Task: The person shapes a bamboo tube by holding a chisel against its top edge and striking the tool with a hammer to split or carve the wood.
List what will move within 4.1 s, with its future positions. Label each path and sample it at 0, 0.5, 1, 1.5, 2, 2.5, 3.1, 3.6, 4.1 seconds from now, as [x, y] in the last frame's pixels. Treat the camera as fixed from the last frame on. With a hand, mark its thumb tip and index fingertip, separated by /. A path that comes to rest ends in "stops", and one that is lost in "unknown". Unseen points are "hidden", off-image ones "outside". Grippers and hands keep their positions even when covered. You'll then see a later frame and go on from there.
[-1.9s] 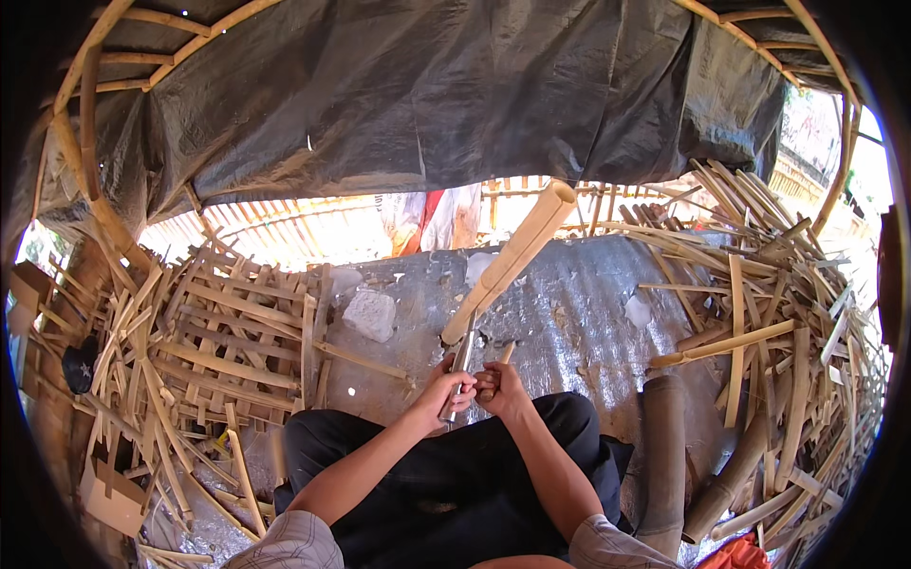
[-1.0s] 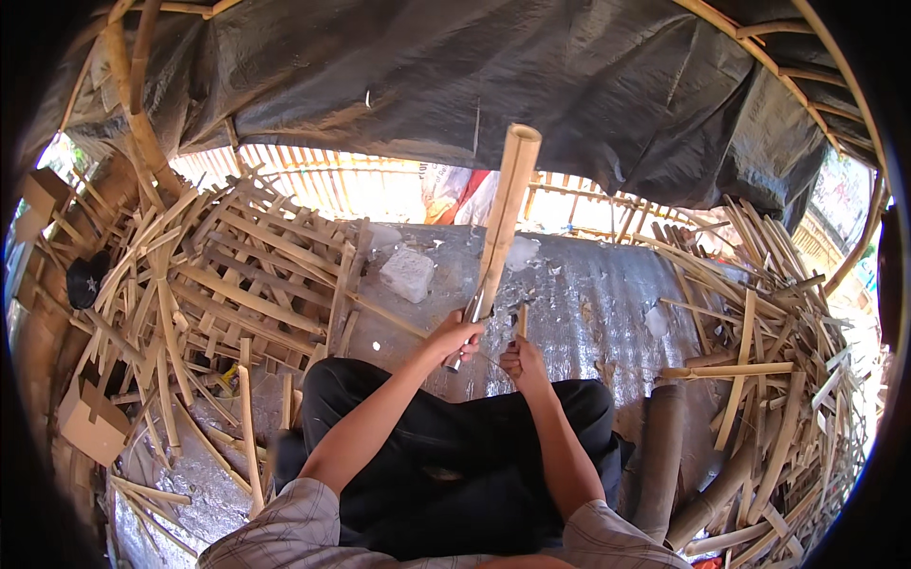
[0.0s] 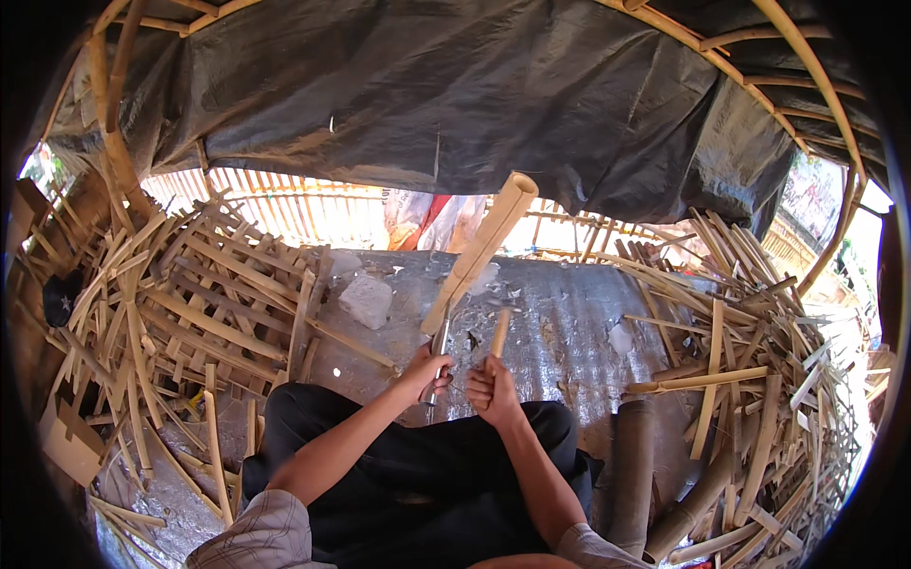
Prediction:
bamboo tube: [478, 253] [456, 242] [500, 267] [424, 282] [390, 274] [349, 286] [359, 307] [342, 281] [352, 277]
metal-handled chisel blade: [437, 353] [423, 346] [439, 353] [435, 358] [425, 341] [403, 328] [411, 327] [395, 326] [410, 333]
wooden-handled hammer: [498, 341] [448, 328] [484, 312] [510, 332] [508, 327] [529, 321] [520, 349] [520, 368] [468, 360]
left hand: [453, 361]/[448, 353] [438, 350]/[434, 350] [454, 366]/[450, 355] [445, 372]/[444, 368] [441, 352]/[433, 355] [421, 327]/[419, 339] [426, 329]/[426, 334] [412, 326]/[410, 343] [426, 334]/[422, 344]
right hand: [489, 353]/[487, 371] [460, 351]/[455, 371] [480, 352]/[483, 366] [489, 345]/[490, 364] [516, 348]/[497, 369] [524, 346]/[504, 365] [502, 379]/[491, 384] [487, 390]/[472, 393] [454, 385]/[445, 386]

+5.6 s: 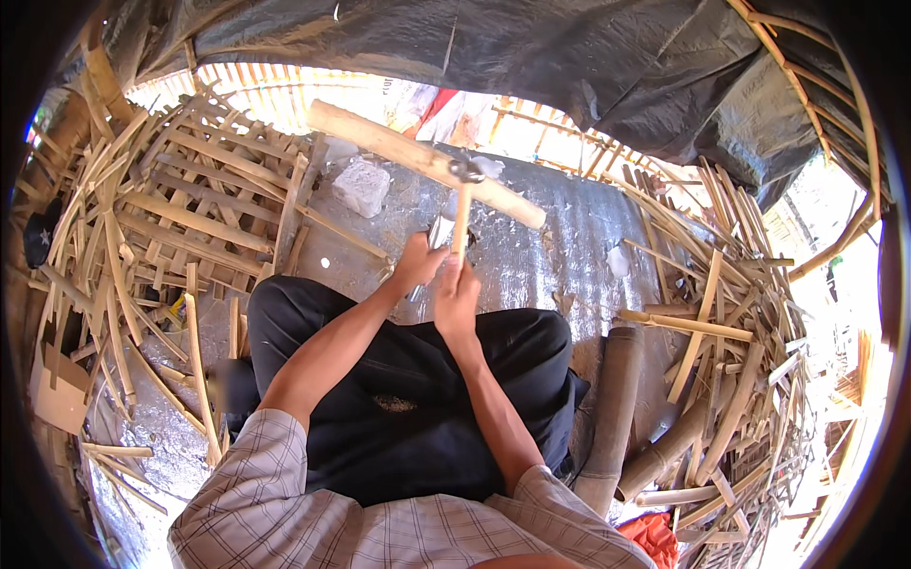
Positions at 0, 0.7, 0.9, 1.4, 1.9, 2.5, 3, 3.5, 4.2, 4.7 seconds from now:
bamboo tube: [426, 161] [484, 173] [502, 188] [468, 158] [549, 252] [476, 170] [452, 172] [372, 163] [392, 116] [412, 143]
metal-handled chisel blade: [438, 238] [455, 247] [453, 257] [450, 244] [463, 262] [460, 256] [458, 249] [415, 225] [435, 236] [434, 253]
wooden-handled hammer: [461, 220] [393, 264] [466, 259] [467, 250] [524, 335] [487, 242] [538, 257] [495, 248] [511, 240] [499, 241]
left hand: [448, 247]/[440, 255] [450, 262]/[442, 257] [458, 268]/[453, 262] [450, 260]/[441, 253] [451, 275]/[454, 262] [461, 267]/[454, 272] [462, 268]/[454, 271] [433, 230]/[429, 241] [451, 251]/[444, 244] [448, 268]/[441, 262]
right hand: [457, 261]/[450, 267] [434, 280]/[429, 282] [466, 280]/[452, 283] [444, 272]/[442, 282] [485, 293]/[480, 298] [455, 269]/[448, 288] [488, 270]/[481, 277] [466, 264]/[460, 275] [488, 251]/[480, 277] [498, 249]/[478, 275]

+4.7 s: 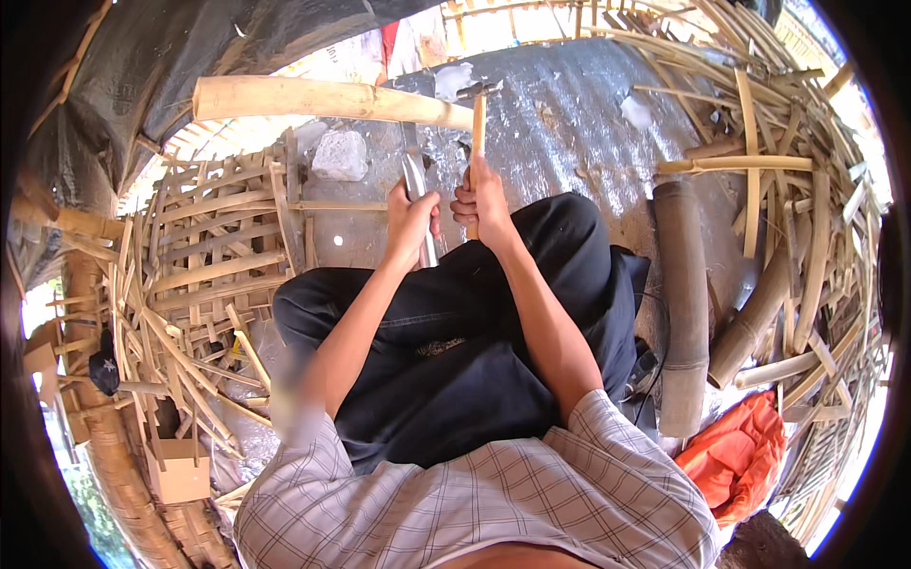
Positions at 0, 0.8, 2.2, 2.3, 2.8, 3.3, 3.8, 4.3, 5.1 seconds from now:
bamboo tube: [339, 100] [504, 96] [394, 76] [400, 87] [444, 68] [449, 67] [453, 62] [433, 56] [456, 60]
metal-handled chisel blade: [417, 185] [446, 207] [441, 211] [439, 215] [453, 207] [455, 205] [456, 201] stops
wooden-handled hammer: [478, 142] [481, 165] [524, 96] [533, 87] [511, 84] [496, 97] [470, 129] [472, 156] [554, 74]
left hand: [438, 193]/[429, 190] [460, 222]/[462, 218] [455, 193]/[445, 203] [454, 194]/[443, 204] [472, 198]/[463, 203] [473, 196]/[464, 205] [473, 195]/[464, 200] [469, 192]/[462, 193] [470, 190]/[465, 190]
right hand: [481, 150]/[474, 185] [468, 171]/[479, 188] [502, 164]/[518, 180] [505, 160]/[519, 178] [499, 153]/[517, 173] [496, 155]/[513, 171] [486, 173]/[499, 177] [485, 203]/[498, 211] [477, 129]/[494, 161]

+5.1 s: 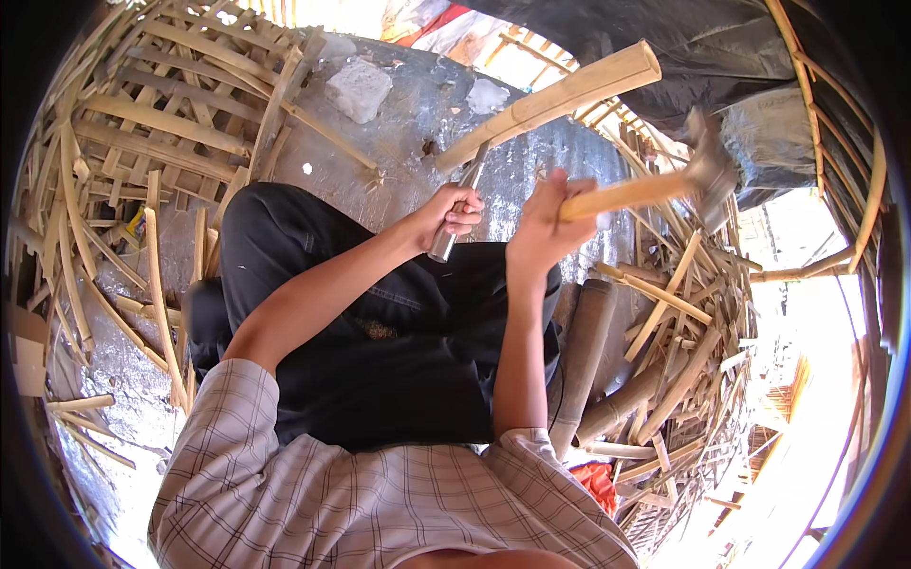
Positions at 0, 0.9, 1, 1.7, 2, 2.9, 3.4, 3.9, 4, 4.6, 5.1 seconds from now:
bamboo tube: [549, 104] [516, 82] [510, 73] [491, 74] [453, 66] [447, 53] [481, 67] [477, 60] [474, 57] [511, 65] [492, 59]
metal-handled chisel blade: [460, 199] [452, 195] [452, 191] [450, 192] [441, 181] [435, 163] [456, 178] stops
wooden-handled hammer: [638, 192] [541, 130] [617, 135] [579, 193] [605, 184] [489, 197] [510, 184] [489, 151] [504, 136] [533, 114] [512, 185]
left hand: [478, 204]/[472, 201] [470, 193]/[461, 191] [471, 190]/[461, 189] [470, 186]/[457, 188] [461, 167]/[447, 174] [457, 149]/[449, 156] [478, 168]/[469, 174] [478, 163]/[470, 165] [478, 163]/[469, 166] [483, 175]/[475, 175] [478, 169]/[470, 169]
right hand: [553, 179]/[548, 209] [514, 175]/[516, 184] [541, 161]/[540, 183] [528, 190]/[526, 207] [554, 199]/[557, 208] [457, 221]/[467, 227] [491, 210]/[493, 225] [500, 179]/[505, 194] [506, 172]/[511, 193] [526, 141]/[532, 161] [514, 205]/[511, 231]

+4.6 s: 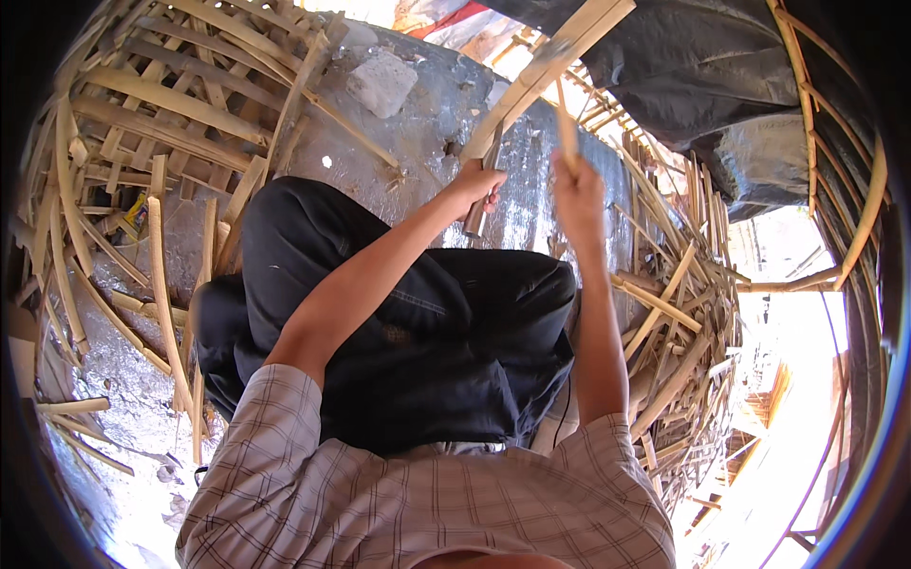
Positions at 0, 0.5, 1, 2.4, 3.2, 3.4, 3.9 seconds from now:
bamboo tube: [541, 74] [524, 67] [537, 75] [511, 93] [527, 91] [516, 93] [536, 99]
metal-handled chisel blade: [485, 182] [481, 178] [482, 189] [472, 195] [478, 194] stops
wooden-handled hammer: [567, 128] [534, 193] [534, 184] [645, 173] [523, 184] [626, 161] [609, 171]
left hand: [504, 180]/[496, 180] [501, 174]/[493, 174] [503, 185]/[495, 183] [491, 193]/[483, 194] [494, 197]/[485, 199] stops
right hand: [558, 154]/[560, 173] [535, 212]/[530, 237] [528, 212]/[524, 230] [590, 192]/[578, 203] [523, 217]/[523, 227] [582, 188]/[573, 200] [574, 209]/[566, 227]

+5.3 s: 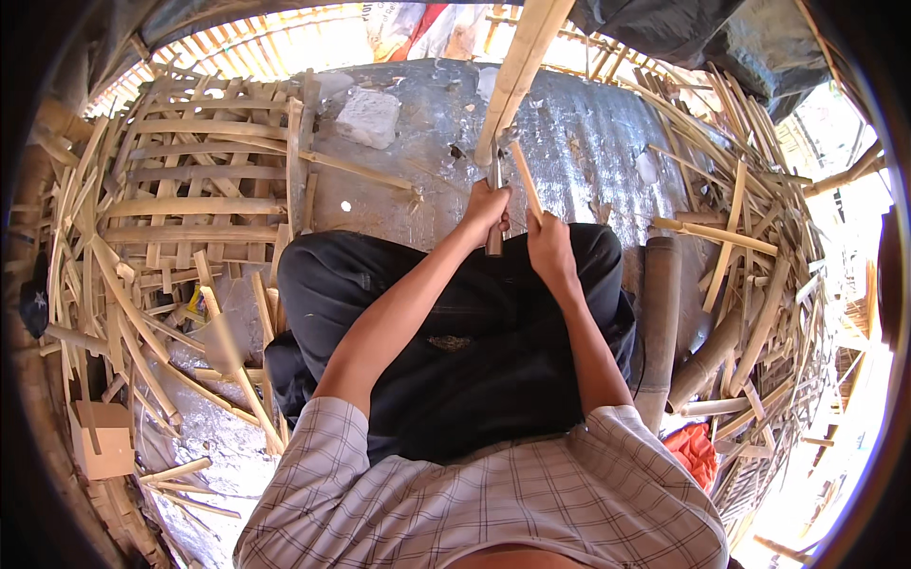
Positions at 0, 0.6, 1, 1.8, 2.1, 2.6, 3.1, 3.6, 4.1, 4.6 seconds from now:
bamboo tube: [517, 71] [532, 69] [520, 77] [519, 73] [508, 75] [496, 79] [493, 84] [508, 83] [484, 87] [474, 80]
metal-handled chisel blade: [495, 195] [493, 198] [493, 197] [488, 195] [490, 189] [485, 186] [487, 184] [490, 189] [487, 183] [483, 181]
wooden-handled hammer: [525, 179] [513, 182] [602, 151] [513, 159] [557, 133] [592, 96] [601, 99] [573, 90] [549, 90] [545, 125]
left hand: [513, 193]/[505, 195] [511, 193]/[504, 200] [511, 193]/[502, 197] [506, 188]/[498, 194] [505, 182]/[498, 186] [503, 181]/[493, 184] [503, 181]/[494, 182] [507, 183]/[497, 185] [502, 177]/[493, 182] [496, 172]/[489, 175]
right hand: [537, 204]/[544, 217] [524, 211]/[533, 220] [555, 181]/[557, 193] [521, 191]/[528, 203] [537, 173]/[539, 177] [557, 142]/[560, 150] [575, 144]/[574, 157] [558, 138]/[561, 146] [552, 138]/[555, 142] [551, 163]/[553, 166]

